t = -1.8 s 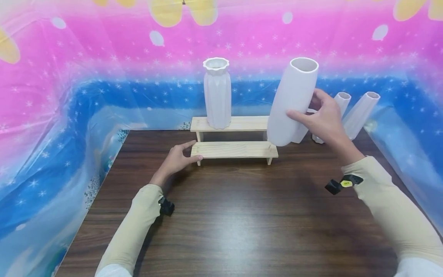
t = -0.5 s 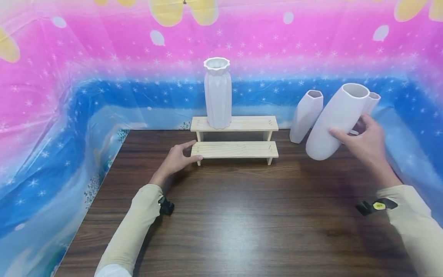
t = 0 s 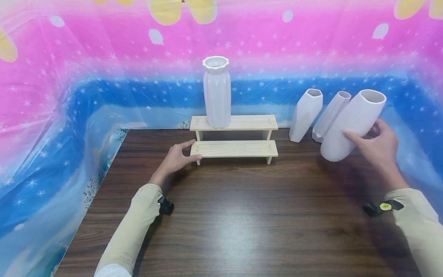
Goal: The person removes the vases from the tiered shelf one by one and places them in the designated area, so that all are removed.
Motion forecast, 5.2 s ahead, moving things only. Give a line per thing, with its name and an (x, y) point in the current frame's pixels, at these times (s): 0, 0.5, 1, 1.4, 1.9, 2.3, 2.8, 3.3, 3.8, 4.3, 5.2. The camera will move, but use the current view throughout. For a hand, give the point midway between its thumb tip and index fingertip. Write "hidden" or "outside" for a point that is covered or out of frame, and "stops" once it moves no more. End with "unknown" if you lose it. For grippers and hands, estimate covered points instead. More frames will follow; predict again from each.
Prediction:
large smooth white vase: (354, 125) (361, 129) (364, 132) stops
right hand: (344, 126) (351, 129) (354, 131) (355, 132) (355, 133) (362, 135) (366, 137) (337, 128) (304, 117) (273, 106) (231, 87)

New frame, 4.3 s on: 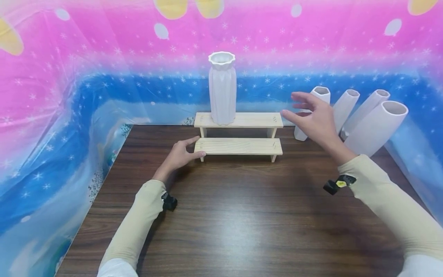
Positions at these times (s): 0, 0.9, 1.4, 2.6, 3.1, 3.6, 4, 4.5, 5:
ribbed white vase with scalloped rim: (223, 89) (223, 89) (223, 89) (224, 89) (233, 86) (249, 88) (265, 95) (284, 107) (306, 117)
right hand: (279, 104) (236, 84) (221, 80) (220, 80) (229, 78) (246, 79) (260, 86) (281, 99) (301, 109)

